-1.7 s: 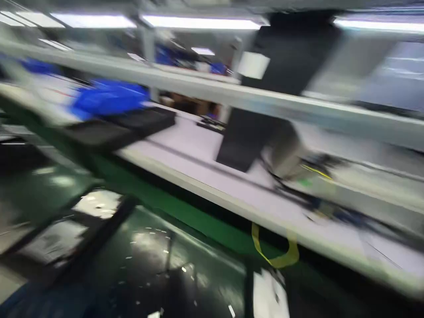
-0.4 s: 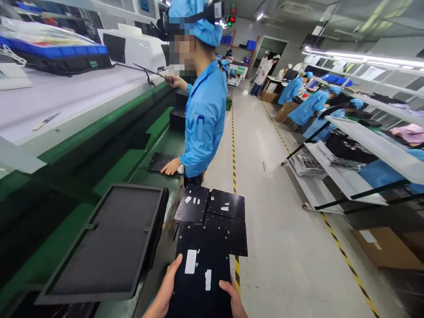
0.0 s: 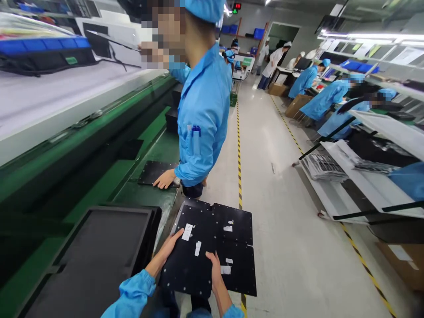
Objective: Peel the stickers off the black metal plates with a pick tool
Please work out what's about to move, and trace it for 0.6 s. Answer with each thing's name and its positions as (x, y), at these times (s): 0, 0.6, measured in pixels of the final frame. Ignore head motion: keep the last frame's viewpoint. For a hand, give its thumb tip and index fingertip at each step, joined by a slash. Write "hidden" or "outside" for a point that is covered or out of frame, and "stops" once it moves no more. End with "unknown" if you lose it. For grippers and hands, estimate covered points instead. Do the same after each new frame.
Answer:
black metal plate with two white stickers: (191, 249) (231, 219)
left hand: (182, 230)/(185, 236) (223, 222)/(228, 221)

